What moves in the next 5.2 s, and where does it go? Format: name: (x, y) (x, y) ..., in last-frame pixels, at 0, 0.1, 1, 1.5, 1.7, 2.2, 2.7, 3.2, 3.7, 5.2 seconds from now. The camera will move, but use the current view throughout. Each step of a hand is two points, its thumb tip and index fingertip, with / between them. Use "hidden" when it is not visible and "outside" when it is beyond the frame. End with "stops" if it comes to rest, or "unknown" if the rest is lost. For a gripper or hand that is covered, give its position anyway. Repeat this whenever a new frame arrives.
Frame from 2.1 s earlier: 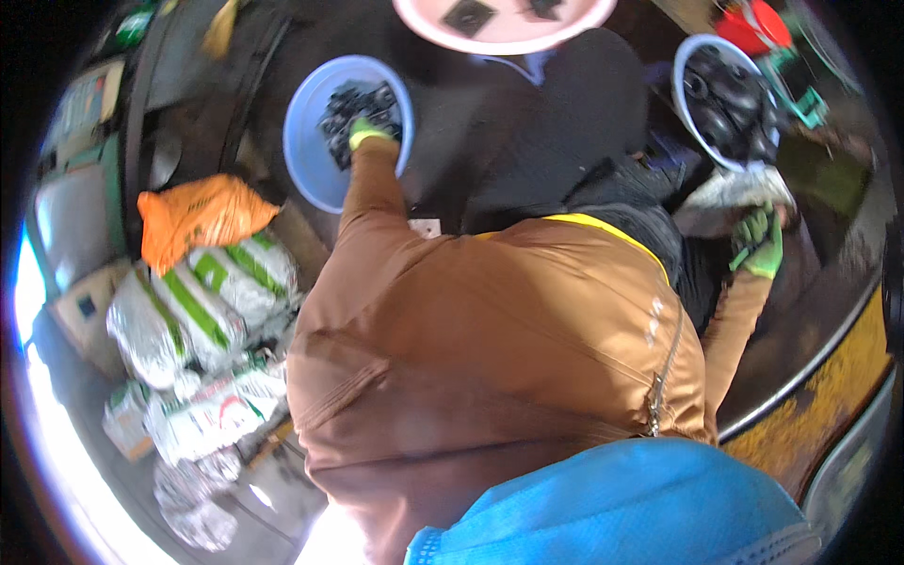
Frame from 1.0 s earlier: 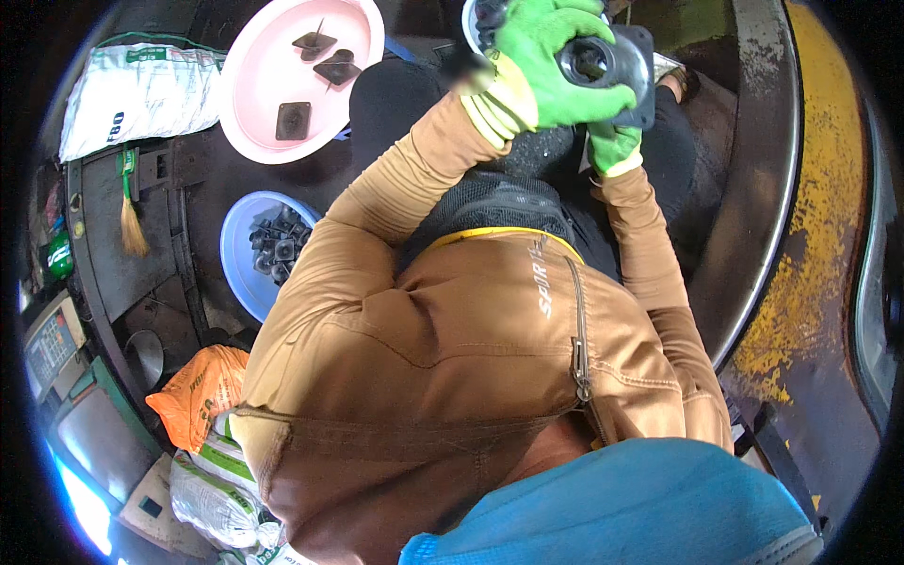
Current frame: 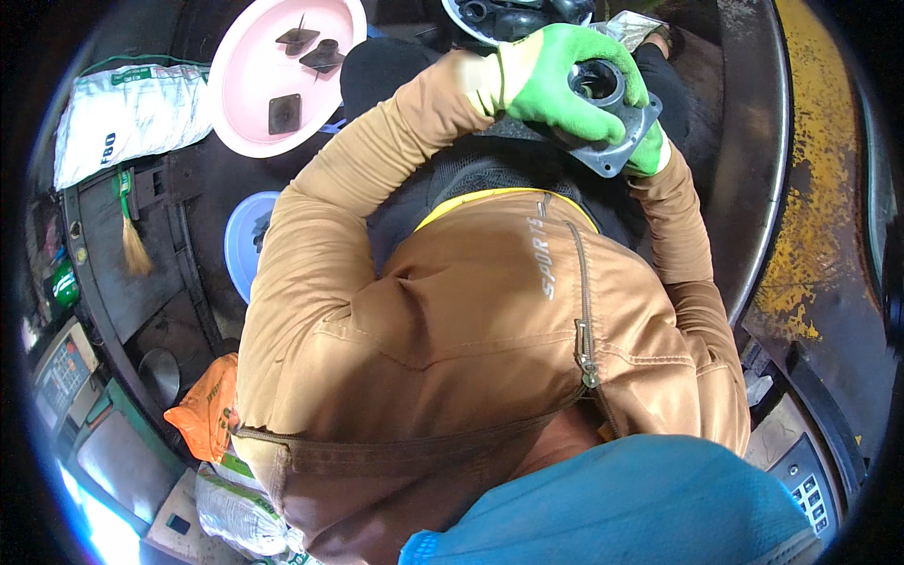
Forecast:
black plastic horn with square flange: (607, 107) (603, 110) (609, 66) (631, 64) (625, 70) (608, 102) (642, 51) (622, 70) (617, 58) outside
left hand: (609, 134)/(630, 100) (598, 134)/(625, 106) (625, 96)/(630, 52) (658, 91)/(640, 39) (642, 100)/(644, 50) (617, 131)/(640, 101) (623, 65)/outside (638, 91)/(637, 41) (639, 86)/(635, 35) outside
right hand: (581, 136)/(569, 76) (579, 128)/(562, 75) (565, 89)/(563, 45) (588, 54)/(595, 26) (572, 83)/(578, 48) (567, 123)/(564, 73) (580, 61)/(597, 18) (576, 79)/(575, 47) (605, 72)/(600, 35) (642, 67)/(619, 66)

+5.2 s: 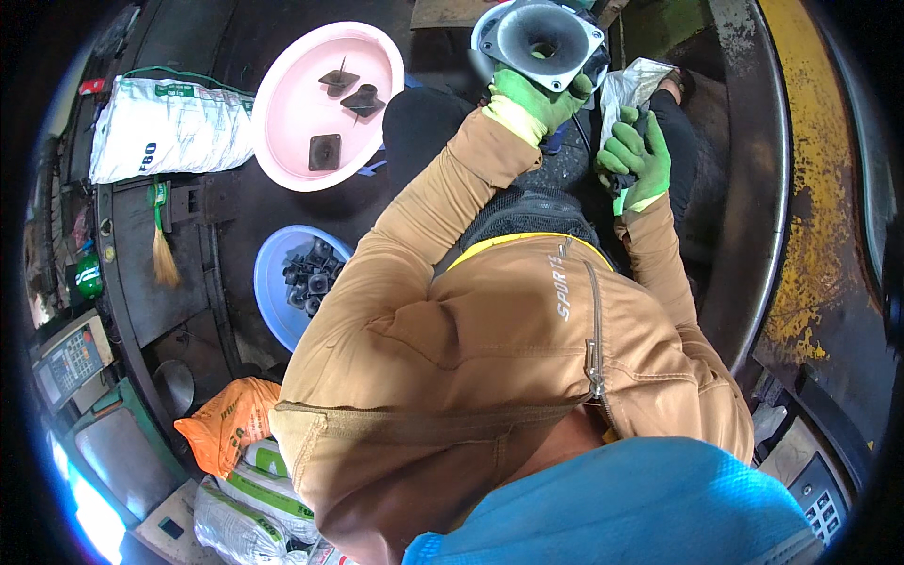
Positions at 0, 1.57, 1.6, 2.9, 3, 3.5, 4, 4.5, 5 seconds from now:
black plastic horn with square flange: (541, 45) (601, 86) (599, 84) (605, 205) (603, 138) (526, 51) (531, 75) (608, 105) (553, 103)
trimming knife with black and green handle: (626, 172) hidden hidden hidden hidden (650, 168) (637, 170) (640, 173) (612, 107)
left hand: (528, 36)/(555, 30) (618, 111)/(591, 44) (619, 113)/(593, 47) (587, 228)/(647, 200) (595, 160)/(647, 126) (607, 58)/(601, 32) (562, 69)/(577, 52) (536, 68)/(564, 48) (530, 58)/(564, 54)
right hand: (651, 116)/(631, 117) (620, 116)/(603, 103) (627, 116)/(604, 108) (626, 196)/(577, 207) (630, 144)/(596, 189) (677, 117)/(645, 114) (658, 117)/(628, 110) (636, 105)/(616, 91) (623, 119)/(613, 91)

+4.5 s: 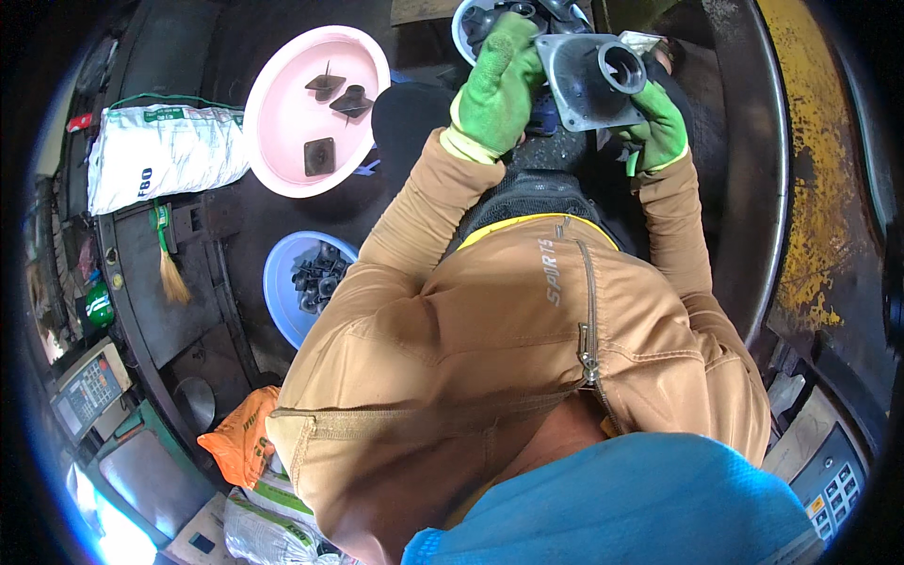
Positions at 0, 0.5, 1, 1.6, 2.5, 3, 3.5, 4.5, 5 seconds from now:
black plastic horn with square flange: (593, 79) (538, 83) (536, 95) (535, 51) (549, 85) (531, 87) (536, 80) (549, 44) (490, 37)
trimming knife with black and green handle: (634, 145) (599, 80) (588, 86) (580, 88) (605, 85) (590, 82) (583, 82) (639, 192) (632, 112)
left hand: (513, 49)/(540, 26) (508, 40)/(543, 33) (523, 59)/(560, 41) (549, 76)/outside (487, 51)/(562, 29) (507, 57)/(554, 22) (506, 62)/(556, 5) (565, 83)/outside (440, 27)/outside
right hand: (623, 76)/(601, 64) (610, 91)/(597, 64) (598, 100)/(583, 71) (579, 99)/(564, 84) (594, 81)/(571, 47) (604, 97)/(576, 54) (589, 94)/(577, 62) (643, 76)/(601, 73) (648, 64)/(627, 60)

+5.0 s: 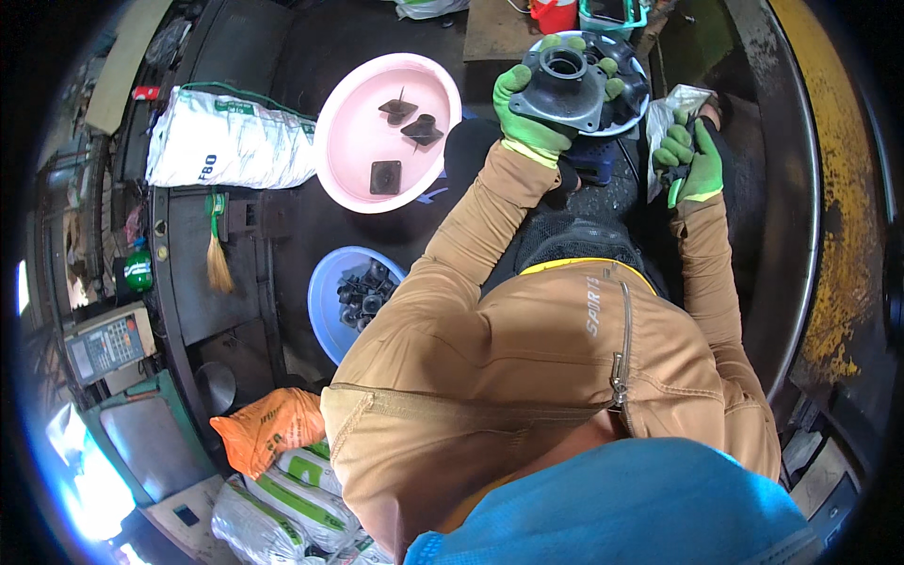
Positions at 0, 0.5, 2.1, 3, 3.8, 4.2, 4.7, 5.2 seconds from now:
black plastic horn with square flange: (561, 88) (537, 83) hidden hidden hidden hidden hidden hidden
black plastic horn with square flange: hidden hidden hidden (578, 73) (660, 148) (645, 177) (672, 142) (661, 152)
trimming knife with black and green handle: (681, 167) (657, 175) (675, 184) (656, 182) hidden hidden hidden hidden
left hand: (518, 74)/(562, 37) (487, 71)/(541, 25) (381, 231)/(370, 226) (593, 79)/(560, 53) (676, 167)/(669, 122) (650, 196)/(669, 165) (662, 171)/(667, 103) (677, 175)/(670, 125)
right hand: (697, 121)/(679, 116) (668, 138)/(650, 136) (672, 138)/(651, 140) (667, 144)/(644, 143) (635, 147)/(633, 126) (617, 212)/(613, 156) (638, 157)/(647, 119) (630, 160)/(625, 135)

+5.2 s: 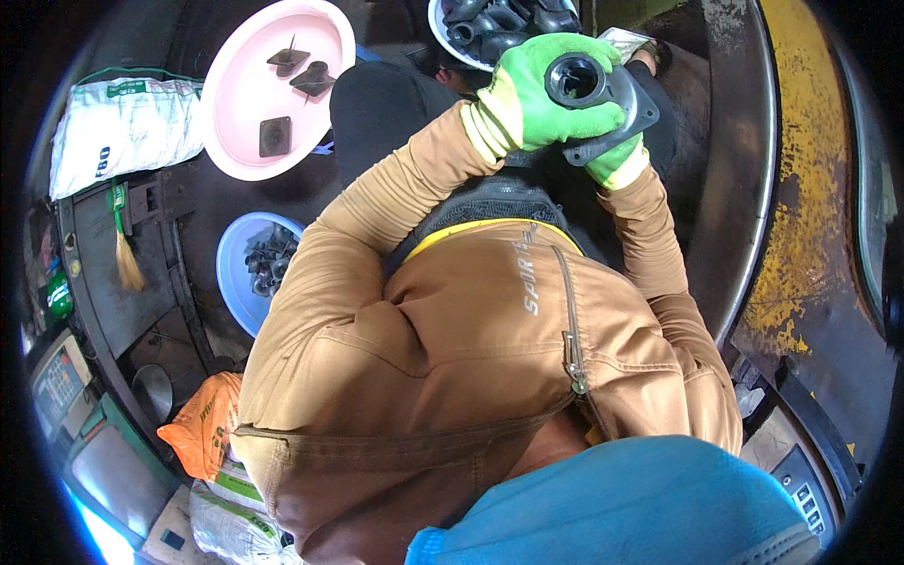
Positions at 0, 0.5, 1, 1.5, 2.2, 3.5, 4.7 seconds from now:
black plastic horn with square flange: (596, 99) (611, 94) (602, 112) (575, 146) (610, 99) (617, 108) (502, 16)
left hand: (616, 126)/(611, 68) (626, 117)/(619, 63) (619, 141)/(625, 88) (571, 181)/(614, 147) (620, 128)/(625, 76) (632, 142)/(637, 88) (564, 23)/outside
right hand: (555, 105)/(550, 76) (586, 90)/(576, 62) (569, 127)/(563, 87) (538, 160)/(530, 119) (571, 87)/(571, 71) (618, 93)/(601, 53) (665, 99)/(625, 86)

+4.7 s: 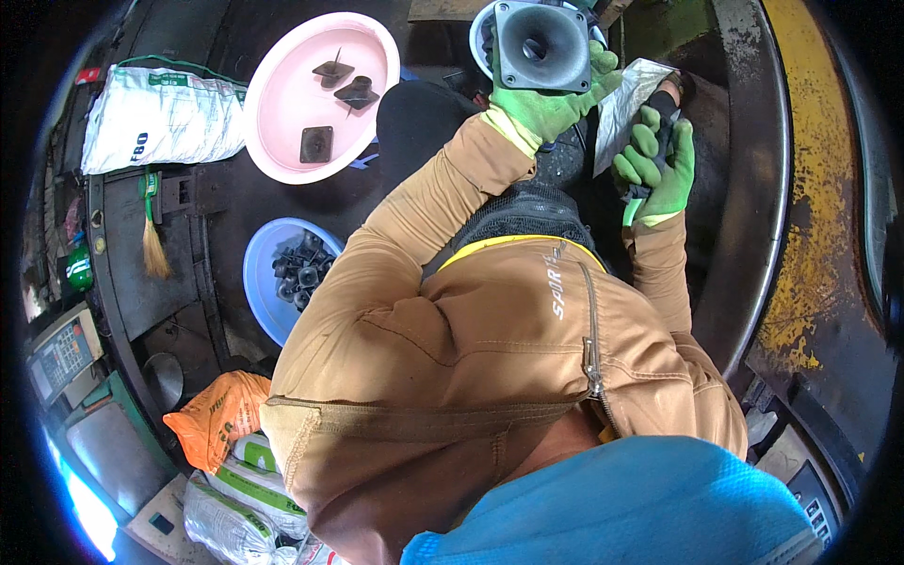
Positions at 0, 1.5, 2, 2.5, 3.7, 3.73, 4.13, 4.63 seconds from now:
black plastic horn with square flange: (541, 47) (558, 114) (570, 82) (574, 81) (547, 105) (549, 106) (552, 96) (558, 85)
trimming knife with black and green handle: (647, 172) (611, 123) (603, 114) (606, 121) (612, 113) (613, 114) (601, 108) (591, 116)
left hand: (595, 54)/(599, 30) (553, 83)/(593, 65) (575, 95)/(586, 20) (587, 123)/(573, 11) (526, 65)/(584, 54) (528, 64)/(581, 53) (538, 62)/(587, 34) (558, 91)/(573, 12)
right hand: (685, 127)/(649, 114) (614, 142)/(603, 111) (598, 129)/(595, 104) (606, 121)/(575, 127) (627, 115)/(613, 86) (625, 123)/(611, 87) (610, 123)/(602, 89) (591, 126)/(584, 99)

